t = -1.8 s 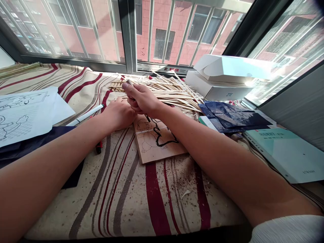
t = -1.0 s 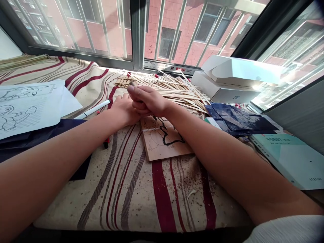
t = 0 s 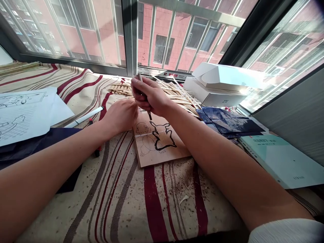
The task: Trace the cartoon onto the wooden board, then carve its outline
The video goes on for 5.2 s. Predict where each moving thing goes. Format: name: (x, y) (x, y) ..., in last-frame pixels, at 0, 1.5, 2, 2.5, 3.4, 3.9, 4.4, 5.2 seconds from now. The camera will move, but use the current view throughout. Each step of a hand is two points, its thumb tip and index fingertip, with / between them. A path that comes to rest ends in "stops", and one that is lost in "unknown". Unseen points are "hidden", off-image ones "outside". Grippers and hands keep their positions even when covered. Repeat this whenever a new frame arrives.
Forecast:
slim metal carving knife: (145, 98) (145, 104) (140, 106) (149, 104) (177, 100) (144, 104) (143, 105) (141, 105)
left hand: (137, 110)/(137, 112) (136, 113)/(133, 114) (135, 116)/(136, 117) (137, 115)/(134, 115) (141, 115)/(140, 113) (141, 118)/(139, 125) (143, 118)/(142, 123) (141, 117)/(140, 122)
right hand: (127, 72)/(139, 89) (131, 82)/(140, 93) (119, 88)/(132, 98) (137, 79)/(146, 97) (164, 70)/(172, 94) (122, 76)/(138, 94) (120, 83)/(136, 95) (121, 87)/(133, 96)

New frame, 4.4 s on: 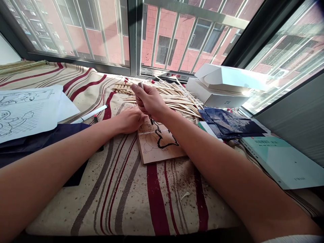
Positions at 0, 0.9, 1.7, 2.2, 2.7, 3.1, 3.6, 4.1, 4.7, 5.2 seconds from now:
slim metal carving knife: (146, 104) (145, 104) (143, 105) (144, 104) (158, 98) (175, 72) (152, 96) (155, 94) (149, 103) (146, 104)
left hand: (146, 117)/(144, 122) (143, 115)/(143, 121) (141, 116)/(144, 118) (140, 116)/(144, 115) (142, 112)/(144, 108) (143, 113)/(139, 111) (141, 113)/(136, 116) (139, 113)/(135, 113) (136, 114)/(134, 117) (136, 114)/(134, 118)
right hand: (126, 82)/(141, 94) (126, 86)/(138, 95) (123, 88)/(135, 99) (125, 89)/(136, 98) (146, 74)/(155, 90) (172, 33)/(166, 61) (138, 61)/(152, 83) (139, 60)/(153, 86) (128, 79)/(144, 94) (124, 81)/(139, 94)

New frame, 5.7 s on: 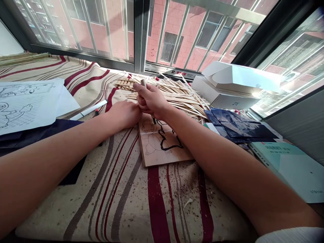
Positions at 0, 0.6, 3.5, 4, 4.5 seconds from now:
slim metal carving knife: (149, 103) (154, 108) (146, 104) (153, 103) (154, 101)
right hand: (130, 79)/(142, 91) (138, 81)/(152, 97) (125, 88)/(138, 98) (138, 81)/(148, 91) (140, 81)/(151, 94)

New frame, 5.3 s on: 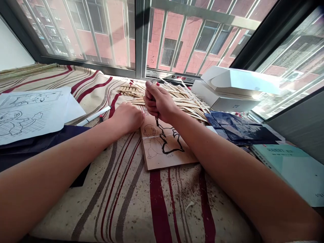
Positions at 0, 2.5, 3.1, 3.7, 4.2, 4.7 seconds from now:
slim metal carving knife: (156, 104) (152, 109) (150, 109) (151, 108) (147, 111) (156, 109)
right hand: (144, 74)/(153, 96) (143, 84)/(152, 101) (136, 88)/(147, 101) (137, 87)/(148, 100) (129, 93)/(143, 106) (146, 84)/(152, 100)

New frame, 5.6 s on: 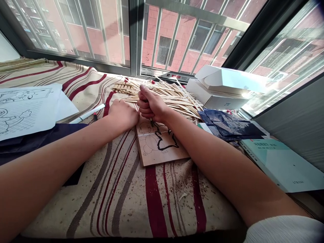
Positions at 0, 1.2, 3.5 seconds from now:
left hand: (132, 116)/(128, 121) (134, 124)/(133, 116) unknown

